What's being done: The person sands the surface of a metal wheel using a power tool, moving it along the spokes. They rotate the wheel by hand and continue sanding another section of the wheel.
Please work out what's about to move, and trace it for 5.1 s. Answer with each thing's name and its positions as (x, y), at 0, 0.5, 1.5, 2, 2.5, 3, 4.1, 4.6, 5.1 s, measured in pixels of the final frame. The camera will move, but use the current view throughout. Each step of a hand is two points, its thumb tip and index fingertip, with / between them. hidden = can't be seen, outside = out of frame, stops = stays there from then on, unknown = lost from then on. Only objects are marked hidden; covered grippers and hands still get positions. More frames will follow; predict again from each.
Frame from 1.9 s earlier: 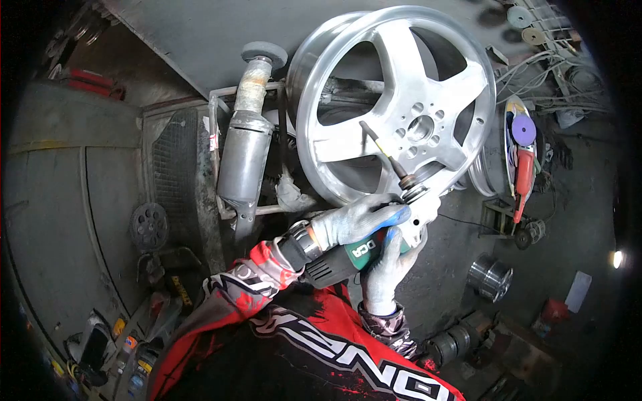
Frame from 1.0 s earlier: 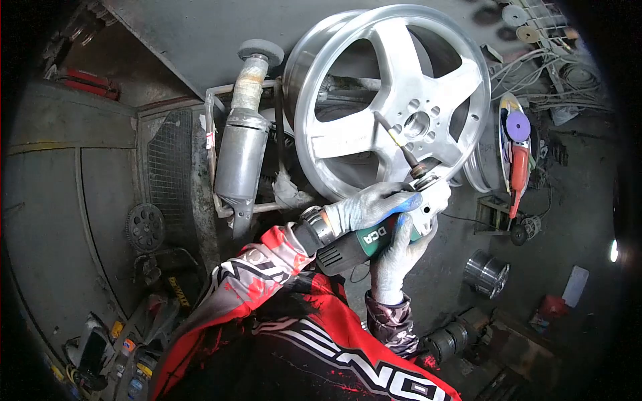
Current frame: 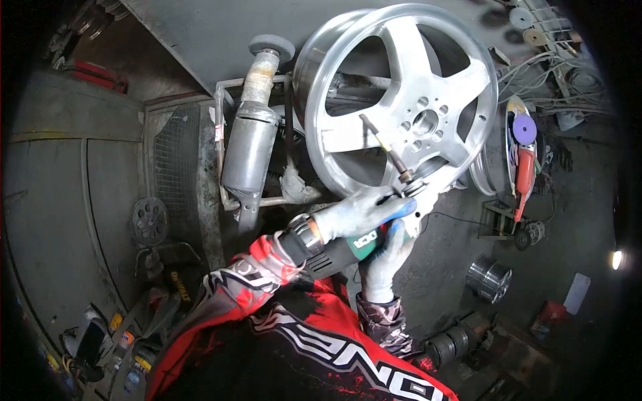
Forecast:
green angle grinder with sanding bit: (382, 232) (379, 232) (354, 238) (360, 238) (386, 223) (361, 238) (375, 231) (370, 226) (378, 225)
left hand: (404, 206)/(403, 202) (391, 210)/(402, 192) (363, 210)/(374, 197) (368, 216)/(382, 195) (401, 201)/(410, 186) (368, 220)/(378, 191) (380, 198)/(392, 185) (376, 199)/(388, 184) (384, 188)/(398, 180)
right hand: (396, 220)/(410, 207) (382, 220)/(418, 207) (353, 231)/(399, 211) (356, 229)/(404, 209) (389, 211)/(426, 202) (355, 230)/(403, 206) (370, 218)/(418, 200) (365, 215)/(416, 201) (372, 210)/(422, 197)

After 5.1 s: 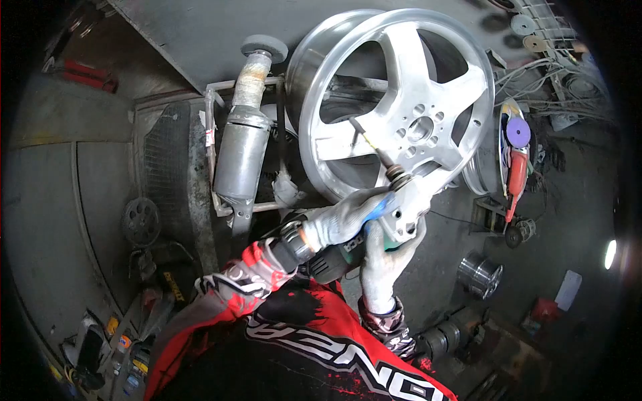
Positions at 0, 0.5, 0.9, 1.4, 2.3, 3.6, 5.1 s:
green angle grinder with sanding bit: (373, 236) (370, 233) (390, 220) stops
left hand: (381, 201)/(394, 190) (380, 204)/(390, 184) (400, 177)/(412, 180) (400, 174)/(410, 176) (398, 185)/(412, 171) (407, 186)/(415, 183) (408, 178)/(417, 179)
right hand: (368, 222)/(417, 207) (372, 218)/(413, 197) (394, 203)/(427, 189) (394, 197)/(427, 183) (391, 197)/(426, 187) stops

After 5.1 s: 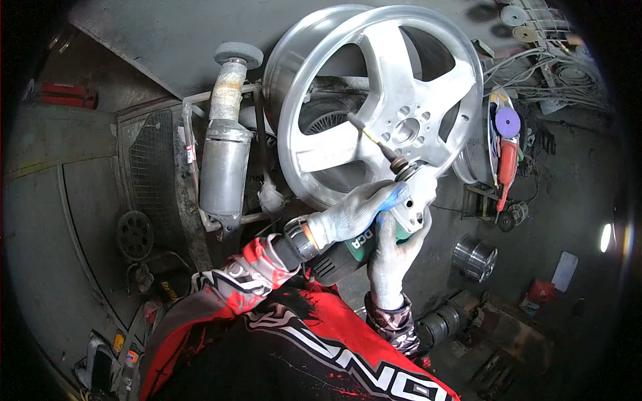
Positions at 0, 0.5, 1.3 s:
green angle grinder with sanding bit: (380, 228) (367, 237) (375, 232)
left hand: (394, 191)/(404, 187) (375, 214)/(388, 193) (386, 199)/(399, 187)
right hand: (381, 214)/(417, 198) (364, 224)/(411, 207) (372, 219)/(417, 206)

